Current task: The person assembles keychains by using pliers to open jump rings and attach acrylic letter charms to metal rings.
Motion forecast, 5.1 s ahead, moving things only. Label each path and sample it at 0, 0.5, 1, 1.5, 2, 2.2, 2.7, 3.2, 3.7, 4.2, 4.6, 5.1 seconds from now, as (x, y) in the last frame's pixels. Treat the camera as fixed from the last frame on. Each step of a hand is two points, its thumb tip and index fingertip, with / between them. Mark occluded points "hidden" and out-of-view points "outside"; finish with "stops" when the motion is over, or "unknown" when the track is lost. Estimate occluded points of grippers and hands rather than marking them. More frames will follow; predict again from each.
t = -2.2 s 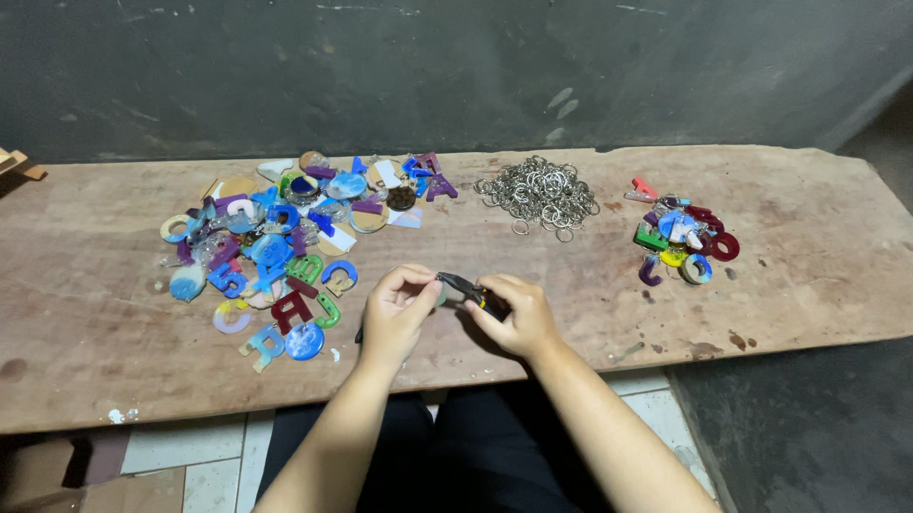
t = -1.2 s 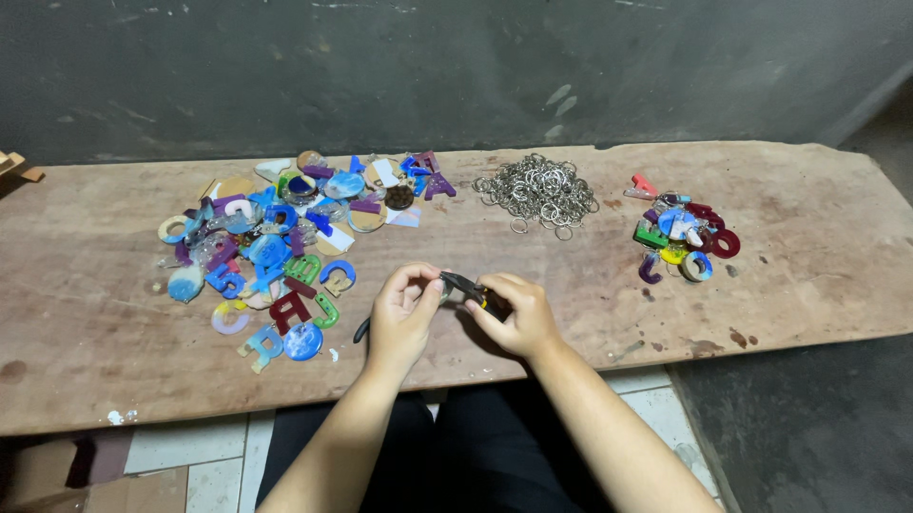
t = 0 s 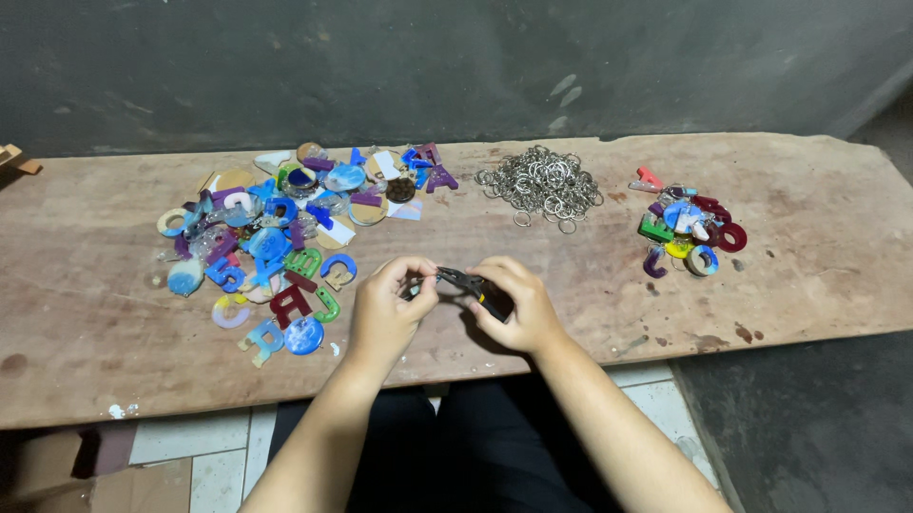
black pliers with yellow-trimmed handles: (472, 285) (471, 289) (469, 293) (468, 293) (470, 294) (469, 295) (470, 295) (470, 295) (472, 298) (473, 300) (495, 351) (481, 367)
teal letter J charm with ring: (412, 286) (411, 291) (416, 295) (420, 299) (423, 303) (424, 310) (421, 309) (419, 307) (408, 309) (407, 307) (413, 359) (410, 374)
left hand: (432, 280)/(430, 277) (433, 284)/(429, 282) (433, 290)/(429, 290) (429, 285)/(424, 284) (428, 281)/(430, 279) (433, 286)/(432, 281) (432, 283)/(426, 282) (433, 286)/(418, 284) (432, 293)/(416, 288) (429, 296)/(414, 297) (444, 344)/(422, 350) (443, 363)/(421, 366)
right hand: (470, 304)/(468, 273) (467, 307)/(466, 279) (466, 309)/(460, 284) (465, 308)/(463, 286) (466, 310)/(464, 287) (464, 309)/(463, 289) (465, 309)/(464, 286) (465, 310)/(463, 285) (473, 319)/(465, 288) (473, 321)/(473, 289) (492, 376)/(484, 329) (483, 391)/(471, 335)

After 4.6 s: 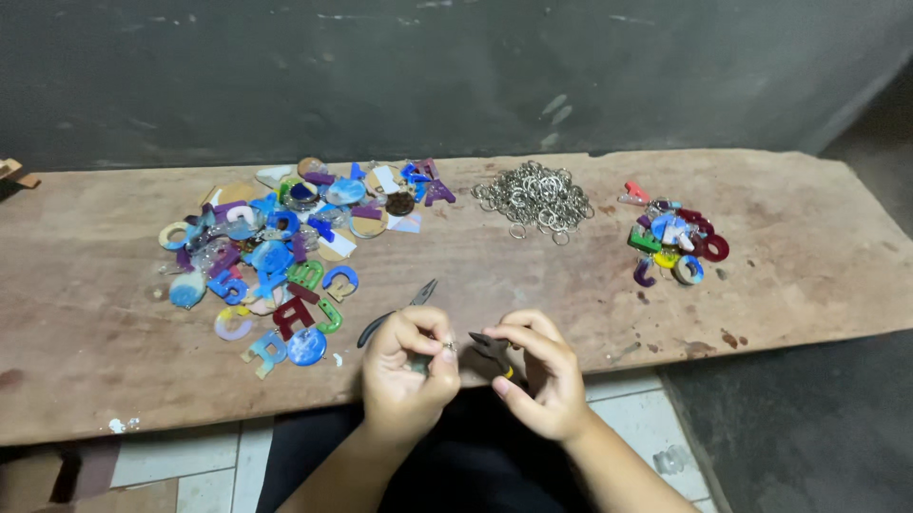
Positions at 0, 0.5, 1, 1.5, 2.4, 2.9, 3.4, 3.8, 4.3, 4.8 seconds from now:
black pliers with yellow-trimmed handles: (498, 353) (485, 369) (496, 391) (481, 410) (488, 413) (500, 415) (505, 420) (505, 422) (506, 426) (501, 442)
teal letter J charm with ring: (421, 362) (419, 376) (421, 392) hidden hidden hidden hidden hidden hidden hidden
left hand: (449, 347)/(429, 353) (450, 365)/(429, 368) (454, 383)/(430, 385) (454, 383)/(429, 386) (456, 388)/(436, 388) (467, 396)/(441, 393) (464, 406)/(441, 401) (464, 408)/(441, 403) (465, 409)/(442, 408) (458, 423)/(431, 431)
right hand: (496, 377)/(487, 333) (488, 392)/(475, 338) (498, 410)/(507, 373) (503, 403)/(477, 392) (491, 436)/(501, 433) (485, 474)/(503, 429) (496, 461)/(514, 427) (492, 462)/(512, 425) (488, 463)/(514, 431) (482, 485)/(505, 452)

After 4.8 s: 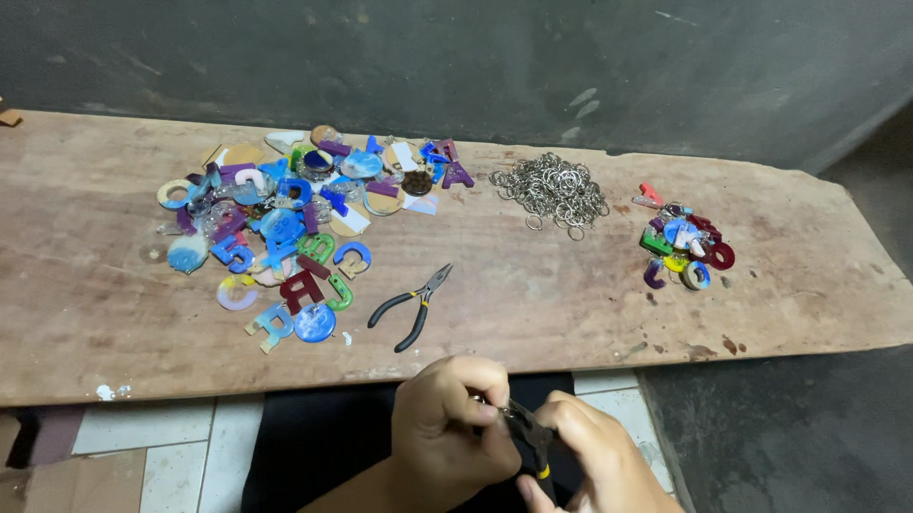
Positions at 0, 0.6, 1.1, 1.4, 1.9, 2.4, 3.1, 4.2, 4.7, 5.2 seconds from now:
black pliers with yellow-trimmed handles: (532, 435) (535, 433) (536, 435) (536, 436) (536, 435) (535, 433) (534, 422) (594, 363) (605, 332) (596, 332)
left hand: (501, 413)/(479, 420) (499, 413)/(483, 428) (499, 413)/(483, 432) (494, 416)/(480, 430) (497, 416)/(481, 428) (498, 417)/(479, 420) (503, 405)/(478, 410) (534, 329)/(509, 323) (536, 331)/(528, 317) (526, 332)/(517, 318)
right hand: (514, 476)/(534, 444) (523, 455)/(551, 435) (521, 461)/(549, 438) (522, 458)/(549, 439) (524, 456)/(551, 440) (527, 453)/(555, 441) (530, 448)/(555, 434) (584, 392)/(602, 374) (609, 351)/(615, 324) (602, 343)/(609, 321)

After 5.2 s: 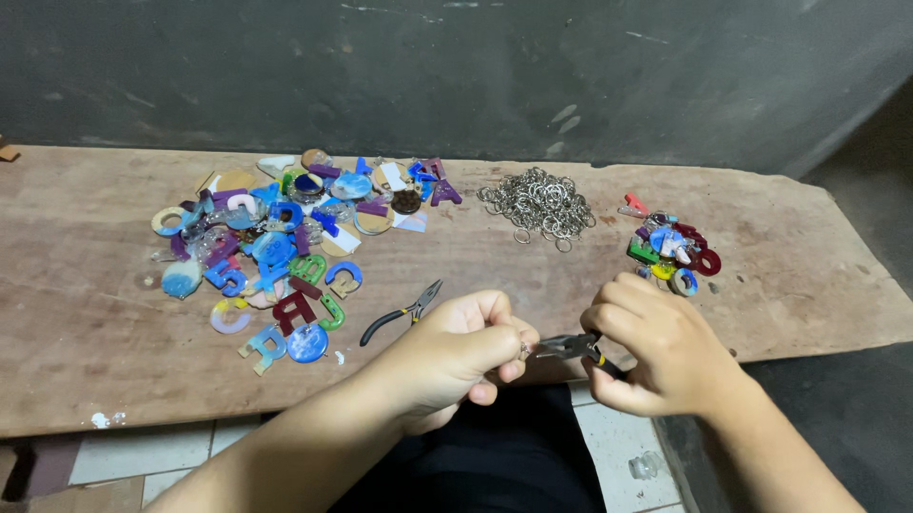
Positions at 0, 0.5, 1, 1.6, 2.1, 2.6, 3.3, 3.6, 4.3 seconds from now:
black pliers with yellow-trimmed handles: (581, 346) (575, 395) (548, 418) (567, 439) (572, 437) (571, 433) (572, 423) (573, 428) (572, 438)
teal letter J charm with ring: hidden hidden hidden (486, 426) (494, 422) (494, 437) (499, 441) (500, 446) (500, 450)
left hand: (511, 349)/(502, 335) (515, 356)/(497, 351) (520, 395)/(495, 393) (539, 437)/(508, 408) (539, 424)/(512, 409) (527, 406)/(509, 378) (529, 414)/(517, 381) (530, 419)/(519, 384) (531, 427)/(510, 394)
right hand: (586, 356)/(593, 334) (558, 431)/(570, 419) (530, 464)/(545, 443) (554, 470)/(559, 438) (558, 471)/(570, 448) (556, 459)/(565, 442) (583, 439)/(580, 409) (582, 439)/(580, 417) (576, 449)/(583, 430)

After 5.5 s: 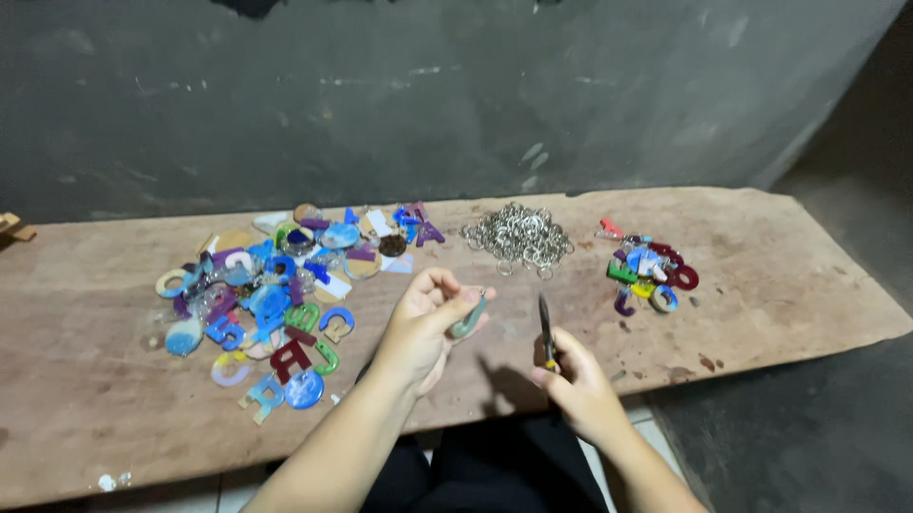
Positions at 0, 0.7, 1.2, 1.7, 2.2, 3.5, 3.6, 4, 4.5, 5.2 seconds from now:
black pliers with yellow-trimmed handles: (548, 345) (551, 292) (583, 266) (635, 240) (564, 247) (441, 287) (435, 311) (443, 340) (468, 323) (456, 334)
teal letter J charm with ring: (469, 318) (511, 287) (554, 282) hidden hidden hidden hidden hidden hidden hidden
metal key ring with chain: hidden hidden hidden hidden (550, 264) (423, 312) (410, 322) (424, 346) (427, 332) (425, 325)
left hand: (475, 296)/(452, 291) (502, 272)/(485, 258) (458, 325)/(449, 312) (338, 368)/(345, 343) (367, 375)/(352, 350) (410, 312)/(441, 318) (413, 310)/(431, 310) (419, 307)/(434, 305) (411, 319)/(429, 322) (415, 325)/(423, 326)
right hand: (533, 372)/(539, 366) (509, 295)/(533, 297) (559, 288)/(563, 278) (638, 257)/(651, 256) (559, 265)/(566, 236) (435, 308)/(439, 306) (431, 328)/(443, 322) (449, 350)/(449, 332) (470, 347)/(464, 311) (461, 358)/(456, 309)

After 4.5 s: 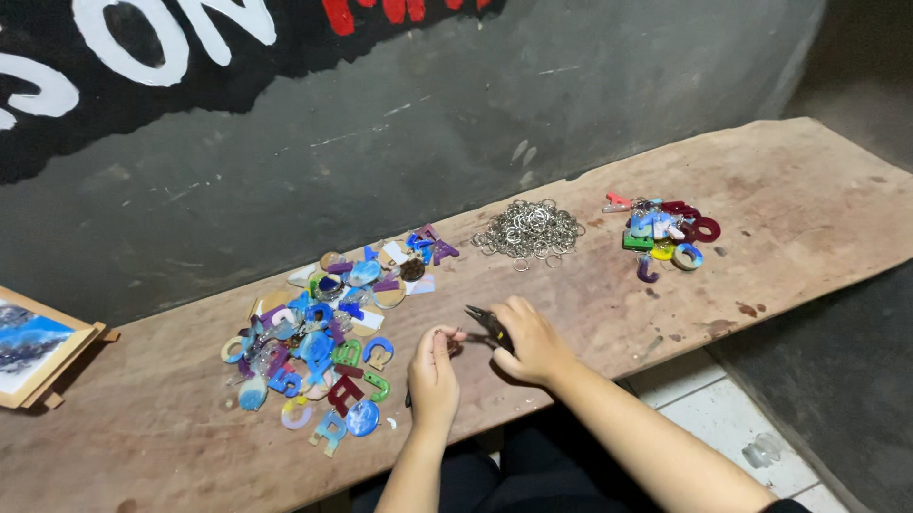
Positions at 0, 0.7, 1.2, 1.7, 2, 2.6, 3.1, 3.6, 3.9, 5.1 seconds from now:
metal key ring with chain: (455, 343) (453, 337) (455, 337) (454, 333) (454, 337) (452, 338) (441, 352) stops
left hand: (438, 335)/(455, 334) (443, 339)/(452, 339) (448, 340)/(454, 337) (452, 338)/(449, 324) (444, 341)/(447, 336) (441, 344)/(448, 337) (452, 345)/(448, 340) (457, 344)/(450, 339) (457, 345)/(448, 337) (449, 343)/(445, 340)

